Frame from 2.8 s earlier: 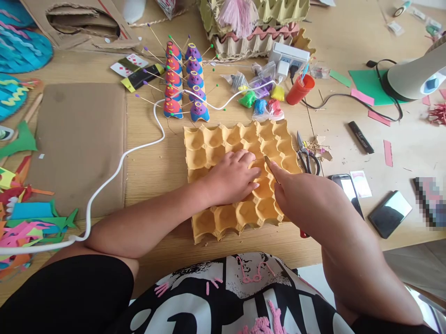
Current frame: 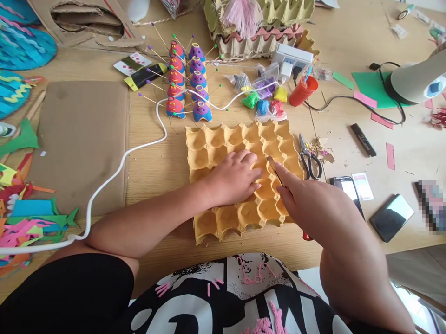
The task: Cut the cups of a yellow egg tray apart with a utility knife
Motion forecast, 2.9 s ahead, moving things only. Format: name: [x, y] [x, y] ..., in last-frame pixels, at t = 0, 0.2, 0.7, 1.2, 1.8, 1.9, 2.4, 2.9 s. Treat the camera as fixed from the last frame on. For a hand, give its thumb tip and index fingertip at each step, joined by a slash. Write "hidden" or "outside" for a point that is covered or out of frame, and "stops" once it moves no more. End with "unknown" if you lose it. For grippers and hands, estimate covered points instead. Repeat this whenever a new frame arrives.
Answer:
red-handled utility knife: [287, 198] [286, 195] [279, 189] [277, 187] [277, 186] [281, 192] stops
right hand: [283, 186]/[277, 163] [283, 183]/[278, 161] [277, 181]/[273, 159] [274, 178]/[270, 155] [275, 179]/[271, 156] [278, 181]/[273, 159] stops

